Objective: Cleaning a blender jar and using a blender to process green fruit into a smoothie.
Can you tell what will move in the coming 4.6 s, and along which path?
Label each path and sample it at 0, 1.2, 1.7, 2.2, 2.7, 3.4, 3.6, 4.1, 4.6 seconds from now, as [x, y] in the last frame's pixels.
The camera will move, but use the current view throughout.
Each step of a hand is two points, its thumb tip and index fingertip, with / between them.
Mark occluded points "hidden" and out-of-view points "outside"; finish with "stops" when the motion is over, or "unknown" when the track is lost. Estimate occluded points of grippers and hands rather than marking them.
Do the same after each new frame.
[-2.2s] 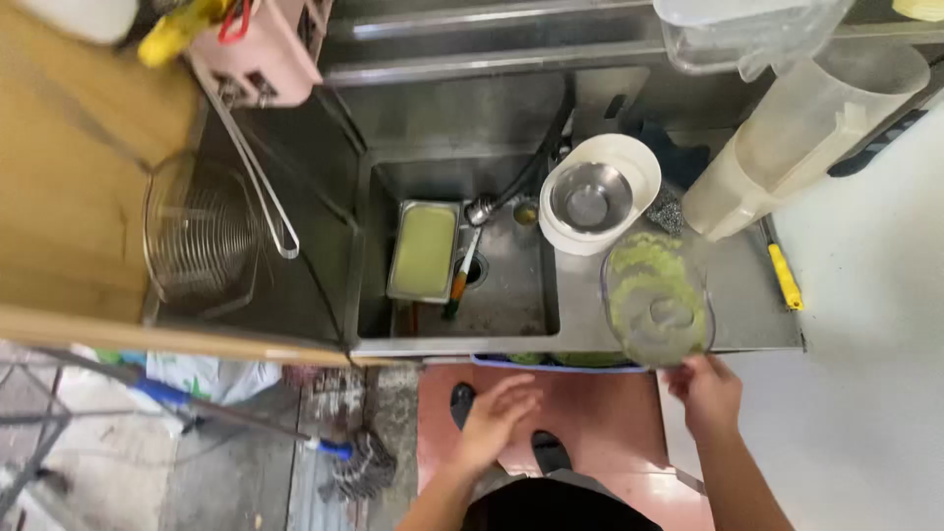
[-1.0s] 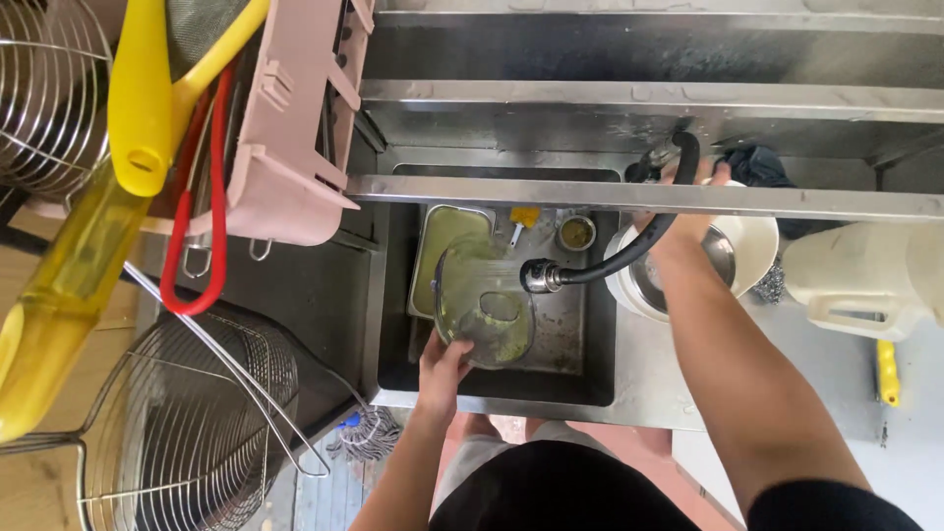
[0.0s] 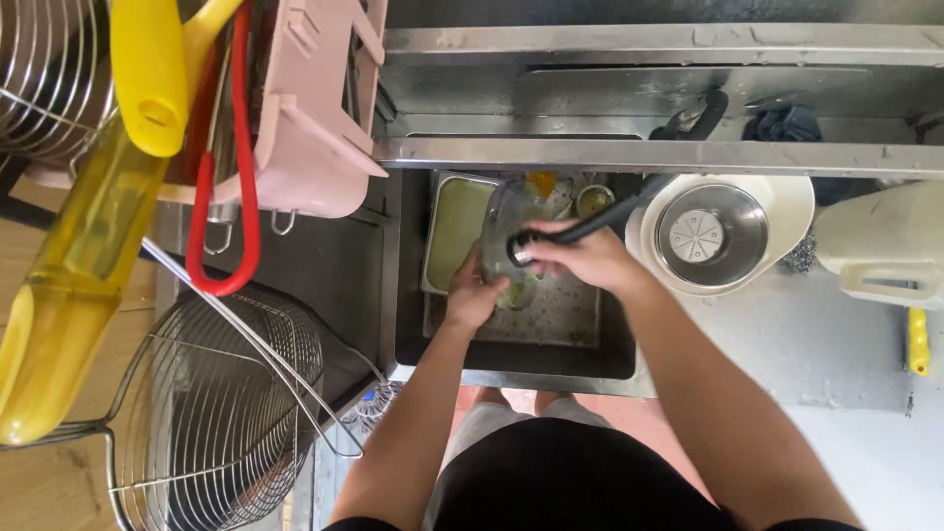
clear plastic juicer lid: [519, 236] [534, 239] [541, 234] [527, 234] [529, 226] [490, 200] [489, 202] [489, 230] [483, 227]
black flexible faucet hose: [608, 217] [638, 213] [638, 223] [639, 218] [646, 217] [633, 217] [640, 214] [634, 206] [658, 207]
left hand: [509, 280]/[486, 240] [496, 296]/[491, 249] [499, 286]/[495, 234] [509, 255]/[495, 245] [480, 234]/[518, 244] [497, 257]/[472, 227] [490, 254]/[486, 229] [483, 285]/[457, 250] [494, 282]/[505, 250]
right hand: [533, 243]/[526, 221] [550, 249]/[543, 223] [552, 261]/[538, 239] [559, 262]/[548, 241] [558, 254]/[549, 228] [548, 251]/[539, 227] [557, 255]/[551, 232] [542, 224]/[536, 198] [555, 243]/[548, 219]

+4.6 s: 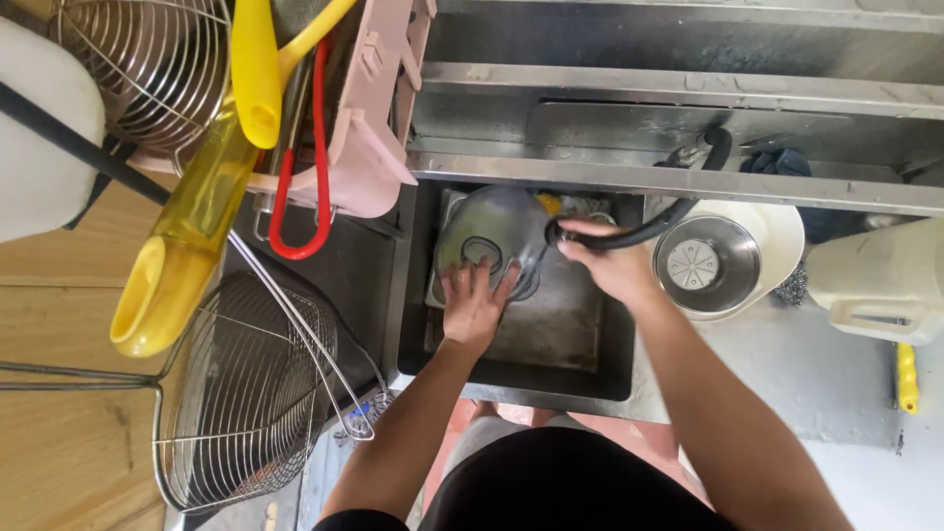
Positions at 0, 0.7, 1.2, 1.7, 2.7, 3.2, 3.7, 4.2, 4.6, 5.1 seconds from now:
clear plastic juicer lid: [491, 240] [520, 239] [511, 235] [508, 236] [521, 238] [528, 231] [513, 229] [511, 239] [513, 240] [524, 248]
black flexible faucet hose: [656, 226] [676, 222] [661, 215] [677, 217] [791, 140] [699, 229] [663, 235] [674, 238] [676, 218] [656, 238]
left hand: [499, 293]/[511, 263] [493, 291]/[476, 241] [492, 291]/[476, 239] [490, 283]/[474, 238] [530, 278]/[502, 235] [539, 290]/[543, 239] [498, 276]/[478, 234] [490, 289]/[478, 242] [512, 290]/[484, 245] [513, 300]/[498, 257]
right hand: [560, 258]/[554, 236] [585, 256]/[578, 233] [564, 219]/[566, 195] [580, 253]/[570, 232] [695, 152]/[716, 129] [591, 249]/[587, 230] [575, 262]/[564, 244] [583, 265]/[574, 250] [603, 245]/[601, 234] [604, 296]/[595, 286]

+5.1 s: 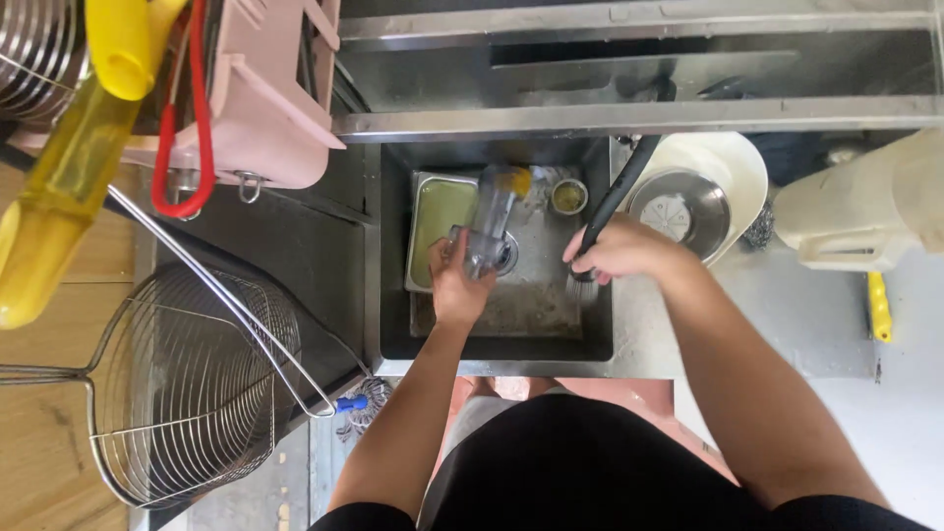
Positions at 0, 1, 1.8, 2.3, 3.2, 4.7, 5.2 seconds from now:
clear plastic juicer lid: [491, 218] [503, 226] [475, 243] [530, 270] [697, 234] stops
black flexible faucet hose: [619, 192] [600, 186] stops
metal juicer filter basket: [679, 214] [679, 214] [691, 262] [761, 248] [704, 318] [493, 239] [491, 240]
steel wool scourer: [757, 227] [757, 227] [757, 227] [757, 227] [757, 227] [535, 272] [502, 275]
left hand: [489, 273]/[468, 232] [506, 280]/[482, 227] [505, 279]/[475, 249] [567, 329]/[553, 285] [613, 284]/[644, 283] [493, 231]/[483, 206] [488, 216]/[475, 202]
right hand: [576, 258]/[567, 249] [603, 230]/[598, 213] [637, 288]/[678, 204] [688, 302]/[714, 202] [676, 377]/[706, 265] [510, 275]/[505, 258] [507, 274]/[507, 260]

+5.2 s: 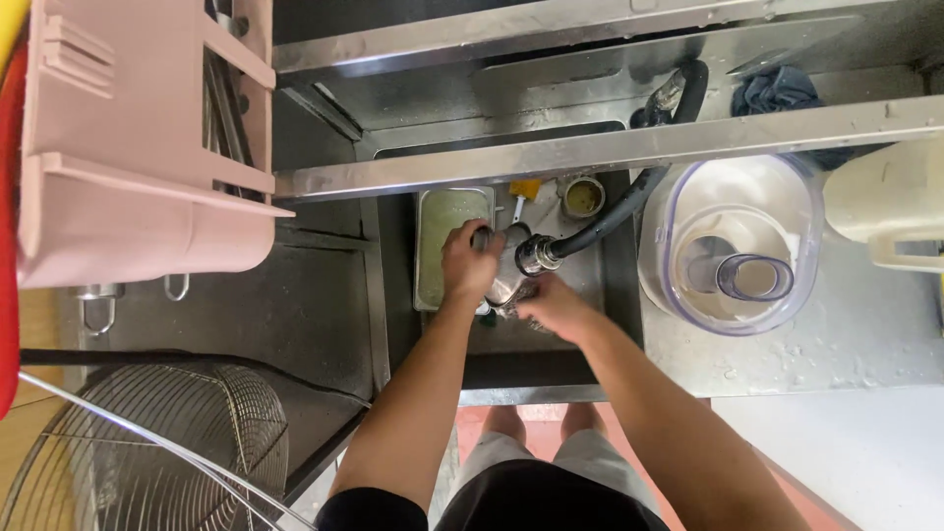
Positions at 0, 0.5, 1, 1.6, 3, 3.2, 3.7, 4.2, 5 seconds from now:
steel wool scourer: [519, 296] [546, 297] [534, 303] [553, 292] [524, 300] [527, 303] [545, 292] [526, 301] [534, 302]
left hand: [500, 234]/[484, 220] [493, 230]/[482, 228] [518, 242]/[491, 227] [495, 227]/[479, 229] [494, 219]/[477, 216] [498, 220]/[483, 212] [510, 247]/[498, 223] [490, 224]/[484, 216] [506, 217]/[497, 218]
right hand: [525, 297]/[524, 280] [524, 298]/[524, 291] [511, 289]/[512, 266] [524, 292]/[524, 279] [519, 286]/[518, 271] [523, 282]/[522, 265] [520, 259]/[517, 252] [518, 283]/[518, 272] [511, 296]/[514, 272]

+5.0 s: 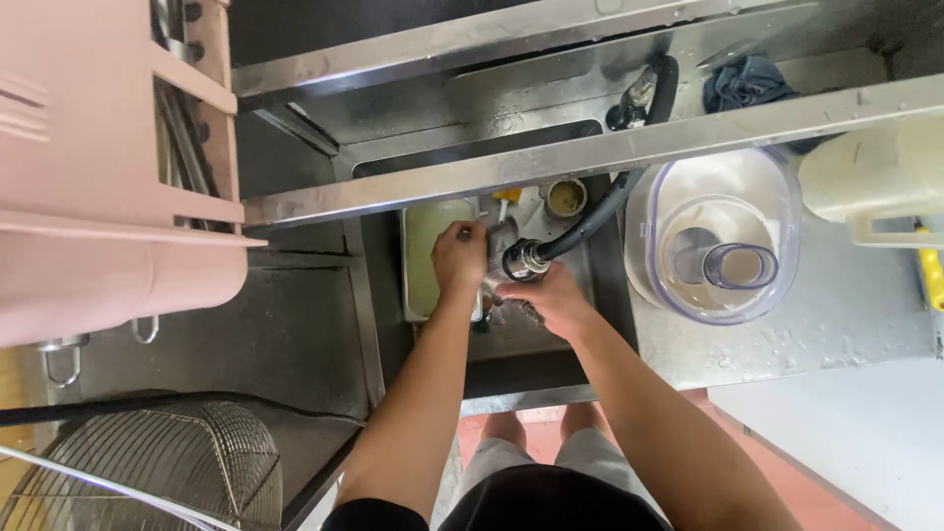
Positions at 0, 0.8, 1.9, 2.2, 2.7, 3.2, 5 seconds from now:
clear plastic juicer lid: [723, 235] [723, 235] [723, 235] [734, 218] [823, 251] [750, 239] hidden
metal juicer filter basket: [499, 257] [486, 259] [439, 278] [466, 318] [659, 257] [774, 271] hidden
white juicer bowl: [712, 236] [712, 236] [712, 236] [712, 236] [712, 236] [762, 240] hidden
steel wool scourer: [522, 305] [507, 298] [569, 320] [569, 320] [569, 320] [569, 320] hidden
left hand: [486, 222]/[477, 225] [471, 229]/[462, 227] [443, 292]/[413, 269] [426, 313]/[425, 313] [597, 260]/[594, 244] [676, 263]/[669, 233] unknown
right hand: [498, 302]/[499, 277] [510, 313]/[501, 302] [651, 133]/[624, 137] [722, 267]/[747, 232] [920, 282]/[932, 220] [807, 267]/[818, 211] unknown

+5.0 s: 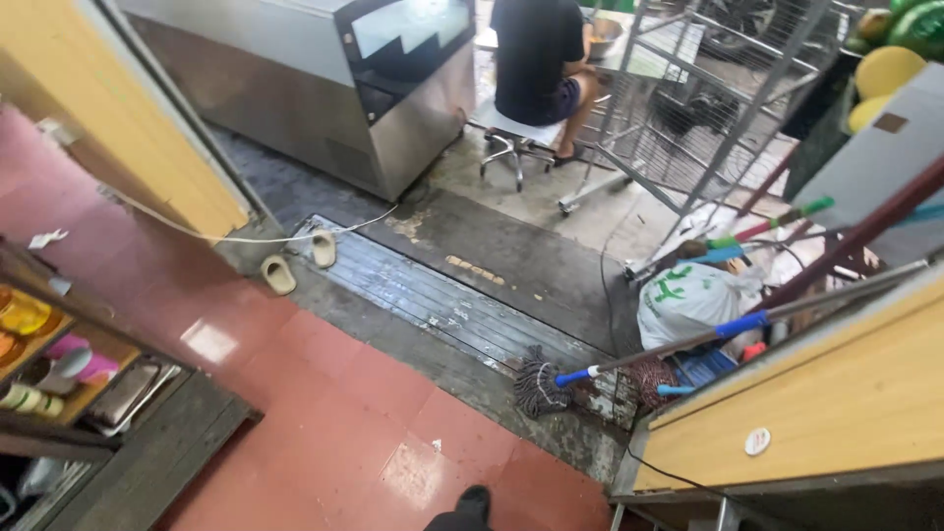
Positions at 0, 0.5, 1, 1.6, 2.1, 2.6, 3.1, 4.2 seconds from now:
clear plastic juicer lid: hidden [435, 408] outside outside outside outside outside outside

